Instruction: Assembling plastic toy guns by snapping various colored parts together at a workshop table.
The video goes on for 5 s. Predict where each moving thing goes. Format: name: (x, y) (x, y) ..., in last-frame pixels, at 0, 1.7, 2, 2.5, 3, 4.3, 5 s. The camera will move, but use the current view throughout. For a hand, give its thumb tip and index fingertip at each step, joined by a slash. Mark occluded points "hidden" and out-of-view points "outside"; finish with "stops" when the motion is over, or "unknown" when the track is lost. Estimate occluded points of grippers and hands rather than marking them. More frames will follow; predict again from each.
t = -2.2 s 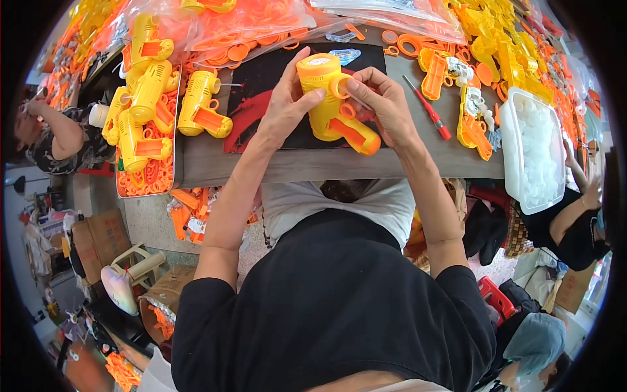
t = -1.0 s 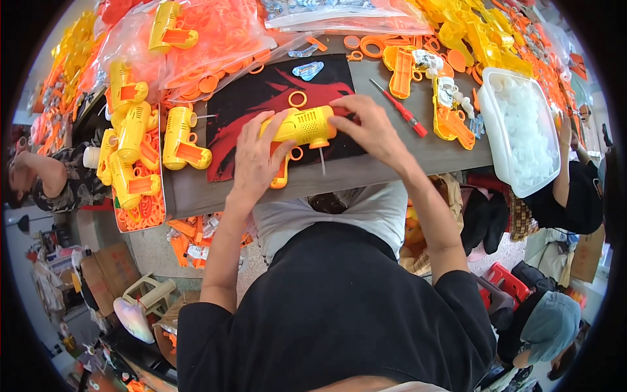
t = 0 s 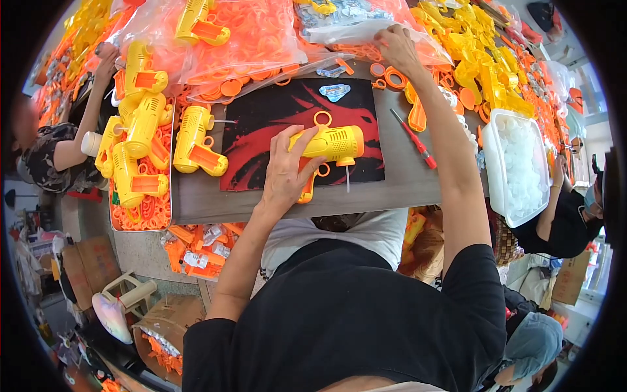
yellow toy gun: (325, 146) hidden (323, 144) (325, 143) (333, 150) (311, 153) (329, 149)
orange oval loop: hidden hidden hidden hidden hidden (301, 151) (318, 144)
clear bag of orange loops: (377, 47) (386, 51) (382, 53) (386, 53) (383, 53) (392, 62) (392, 62)
right hand: (378, 40)/(379, 30) (368, 54)/(377, 47) (375, 58)/(376, 61) (377, 58)/(380, 52) (389, 51)/(395, 50) (340, 82)/(349, 74) (368, 92)/(365, 94)

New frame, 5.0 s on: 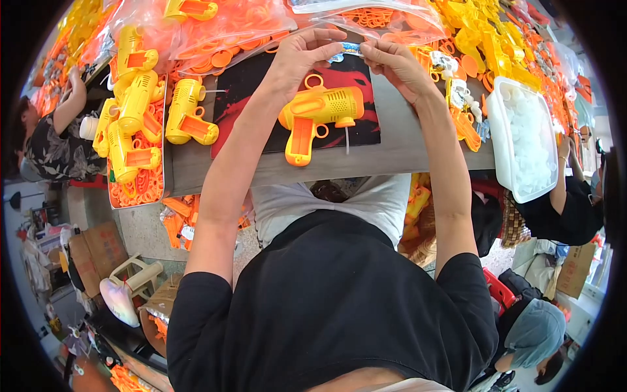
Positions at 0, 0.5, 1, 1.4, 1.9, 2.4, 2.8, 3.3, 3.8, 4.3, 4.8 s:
yellow toy gun: (319, 110) (319, 110) (319, 109) (317, 110) (316, 110) (316, 108) (314, 109) (316, 107) (259, 115) (308, 110) (311, 114)
small orange ring: (345, 124) (346, 122) (348, 123) (347, 122) (346, 123) (347, 121) (346, 121) (347, 118) (290, 141) (291, 137) (292, 134)
orange oval loop: (308, 106) (311, 102) (312, 103) (309, 103) (309, 104) (311, 103) (308, 104) (310, 100) (277, 95) hidden hidden
orange oval loop: (291, 60) (291, 60) (291, 60) (291, 60) (291, 60) (291, 60) (291, 60) (291, 60) (291, 60) (298, 59) (310, 100)
blue oval sticker: (351, 48) (346, 88) (339, 96) (320, 101) (315, 103) (311, 103) (308, 103) (310, 99) (278, 94) hidden hidden
left hand: (341, 48)/(344, 39) (302, 107)/(302, 92) (304, 111)/(306, 95) (304, 112)/(304, 96) (300, 114)/(304, 99) (302, 112)/(305, 96) (301, 113)/(303, 99) (300, 109)/(302, 94) (259, 127)/(255, 101) (305, 127)/(300, 87) (301, 91)/(301, 85)
right hand: (359, 52)/(356, 55) (361, 88)/(369, 93) (349, 93)/(359, 94) (335, 98)/(347, 99) (331, 100)/(333, 84) (330, 93)/(324, 73) (318, 104)/(317, 84) (318, 97)/(316, 81) (285, 112)/(272, 86) (300, 53)/(304, 47) (314, 95)/(322, 91)

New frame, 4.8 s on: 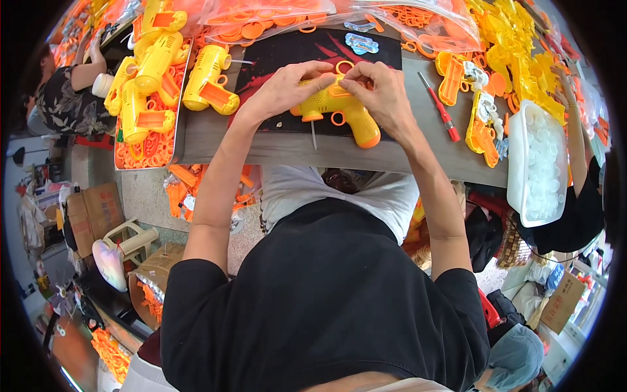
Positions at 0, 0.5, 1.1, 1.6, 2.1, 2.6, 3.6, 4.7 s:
blue oval sticker: hidden hidden (373, 47) (373, 37) (367, 36) (388, 76) (351, 90) (344, 92)
left hand: (328, 76)/(328, 71) (338, 94)/(331, 74) (367, 42)/(366, 30) (367, 29)/(371, 24) (360, 33)/(361, 25) (327, 80)/(326, 61) (336, 99)/(333, 86) (331, 104)/(344, 93)
right hand: (342, 82)/(350, 79) (368, 48)/(381, 49) (381, 52)/(385, 54) (384, 37)/(382, 40) (381, 34)/(386, 35) (403, 77)/(406, 82) (368, 96)/(363, 81) (359, 86)/(353, 79)

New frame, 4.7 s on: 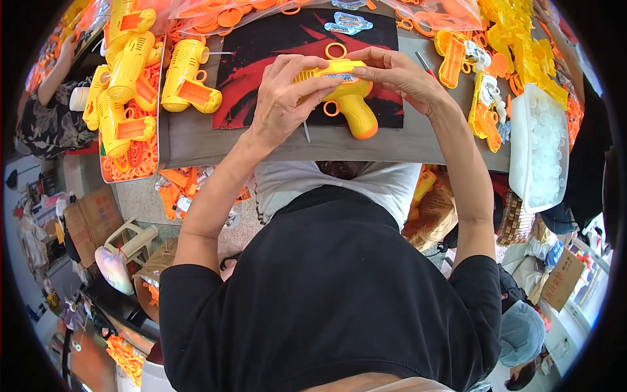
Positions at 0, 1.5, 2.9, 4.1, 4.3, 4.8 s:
yellow toy gun: (187, 77) (195, 71) (271, 56) (337, 61) (375, 65) (375, 57)
large orange muzzle ring: (425, 24) (425, 24) (385, 71) (405, 50) (424, 69) (421, 61)
left hand: (324, 92)/(338, 80) (190, 77)/(166, 67) (297, 80)/(273, 36) (358, 92)/(352, 37) (387, 98)/(384, 44) (379, 83)/(378, 36)
right hand: (355, 71)/(346, 62) (444, 197)/(442, 189) (392, 69)/(390, 64) (392, 68)/(390, 32) (413, 83)/(403, 34) (415, 64)/(403, 32)

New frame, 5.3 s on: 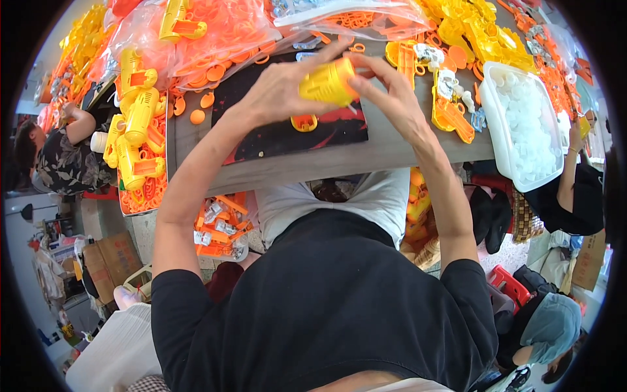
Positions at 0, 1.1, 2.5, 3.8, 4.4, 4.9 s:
yellow toy gun: (325, 85) (233, 148) (311, 81) (326, 103) (338, 133) (227, 170)
large orange muzzle ring: (350, 78) (212, 109) (283, 51) hidden hidden hidden
narrow orange strip piece: (320, 37) (327, 35) hidden (308, 104) (247, 151) (204, 191)
left hand: (333, 110)/(343, 56) (194, 133)/(244, 108) (305, 118)/(289, 67) (339, 122)/(319, 81) (345, 151)/(350, 103) (248, 182)/(206, 156)
right hand: (354, 78)/(351, 59) (332, 35)/(339, 36) (323, 116)/(330, 80) (351, 112)/(349, 104) (326, 92)/(324, 99) (221, 103)/(220, 92)

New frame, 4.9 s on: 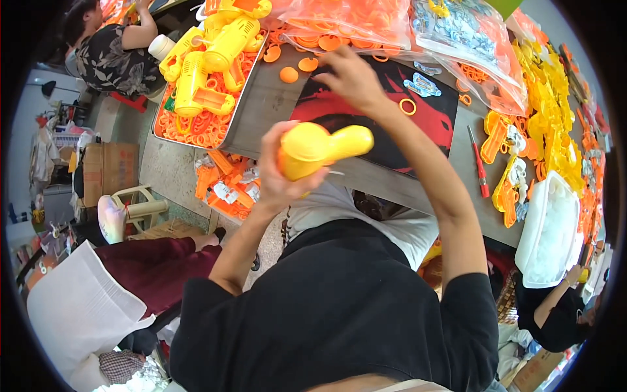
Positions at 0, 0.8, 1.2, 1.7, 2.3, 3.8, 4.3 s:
yellow toy gun: (313, 149) (415, 137) (443, 159) (458, 181) (438, 181) (363, 154) (361, 130)
small orange ring: (408, 107) (408, 107) (408, 107) (408, 107) (408, 107) (408, 107) (421, 108)
large orange muzzle ring: hidden (381, 176) (405, 196) (404, 204) (403, 215) (366, 109) (358, 85)
narrow orange strip piece: (281, 159) (389, 118) (422, 138) (427, 176) (419, 161) hidden hidden
small orange oval cap: (309, 65) (467, 151) (489, 182) (494, 187) (480, 198) hidden (411, 169)
round orange dome cap: hidden (422, 111) (452, 135) (452, 184) (449, 156) (357, 193) (358, 174)
left hand: (328, 170)/(297, 123) (423, 150)/(418, 94) (448, 173)/(447, 117) (441, 187)/(468, 163) (437, 186)/(439, 134) (371, 138)/(364, 116) (366, 120)/(357, 97)
right hand: (325, 75)/(328, 64) (465, 157)/(460, 132) (503, 140)/(470, 116) (526, 175)/(477, 164) (526, 171)/(467, 127) (403, 170)/(402, 170) (425, 115)/(420, 111)

